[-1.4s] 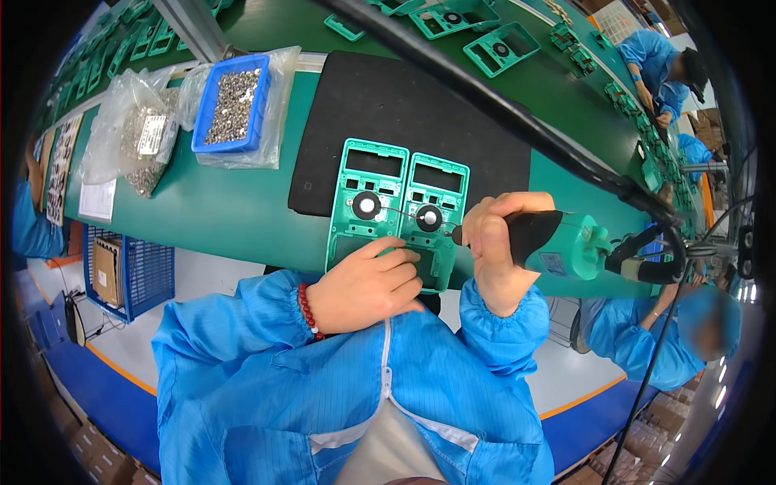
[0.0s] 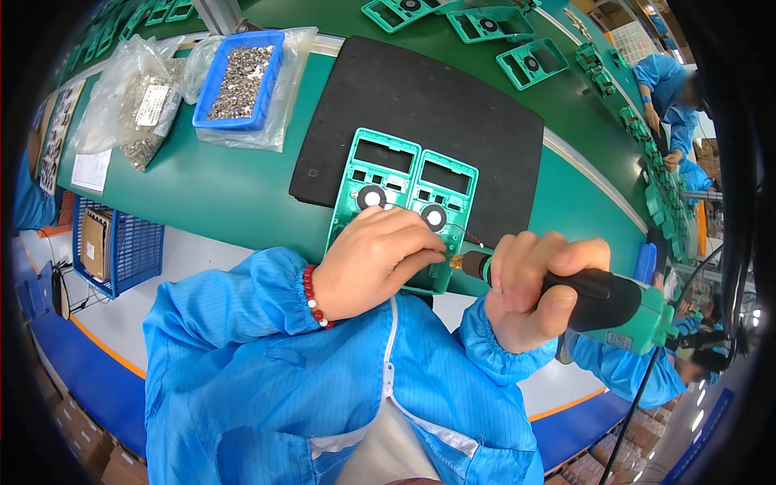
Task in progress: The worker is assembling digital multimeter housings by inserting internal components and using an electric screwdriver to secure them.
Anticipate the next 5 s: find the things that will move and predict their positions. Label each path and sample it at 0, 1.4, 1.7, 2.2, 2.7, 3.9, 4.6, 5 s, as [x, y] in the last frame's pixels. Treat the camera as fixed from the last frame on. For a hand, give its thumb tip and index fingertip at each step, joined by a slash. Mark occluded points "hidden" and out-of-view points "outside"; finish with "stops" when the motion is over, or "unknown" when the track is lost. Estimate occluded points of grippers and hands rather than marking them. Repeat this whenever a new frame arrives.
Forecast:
green and black electric screwdriver: [584, 298] [579, 303] [578, 305] [556, 258] [537, 242] [542, 244] [531, 227] [588, 283]
left hand: [434, 260]/[435, 252] [431, 272]/[436, 260] [432, 274]/[437, 261] [418, 310]/[424, 285] [405, 299]/[409, 288] [408, 299]/[408, 289] [402, 293]/[403, 290] [408, 287]/[421, 271]
right hand: [569, 310]/[560, 258] [536, 313]/[548, 260] [520, 314]/[543, 263] [512, 232]/[528, 214] [488, 222]/[511, 203] [478, 219]/[500, 205] [459, 208]/[490, 195] [551, 276]/[570, 209]

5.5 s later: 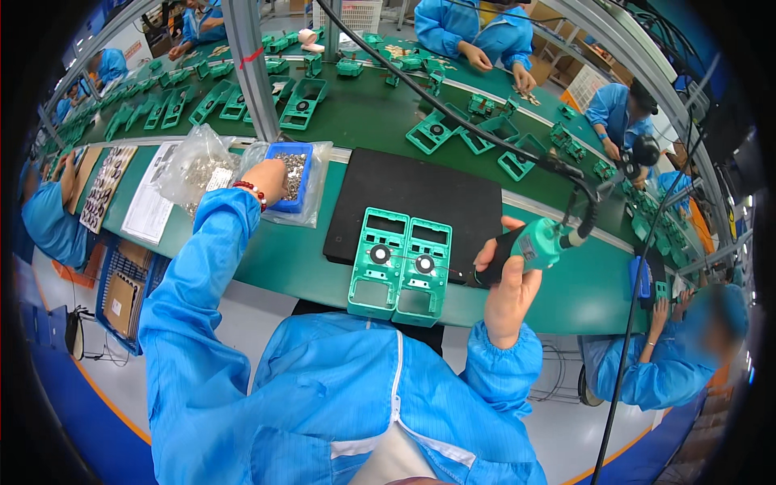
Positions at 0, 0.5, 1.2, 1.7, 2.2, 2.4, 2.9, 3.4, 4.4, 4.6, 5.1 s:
green and black electric screwdriver: [519, 251] [513, 246] [523, 257] [511, 271] [517, 264] [514, 238] [468, 227] [458, 227] [536, 237] [536, 244] [536, 244]
left hand: [282, 192]/[279, 188] [296, 174]/[291, 172] [422, 300]/[421, 292] [424, 309]/[427, 296] [424, 309]/[428, 245] [421, 323]/[430, 258] [414, 329]/[411, 302] [413, 329]/[406, 308] [305, 183]/[311, 169] [286, 190]/[285, 185] [288, 186]/[282, 182]
right hand: [514, 257]/[508, 222] [492, 249]/[505, 216] [478, 251]/[480, 236] [466, 274]/[472, 254] [468, 249]/[480, 237] [465, 227]/[478, 216] [433, 218]/[443, 215] [418, 227]/[430, 218] [514, 221]/[520, 217] [512, 226]/[522, 222] [507, 226]/[514, 225]

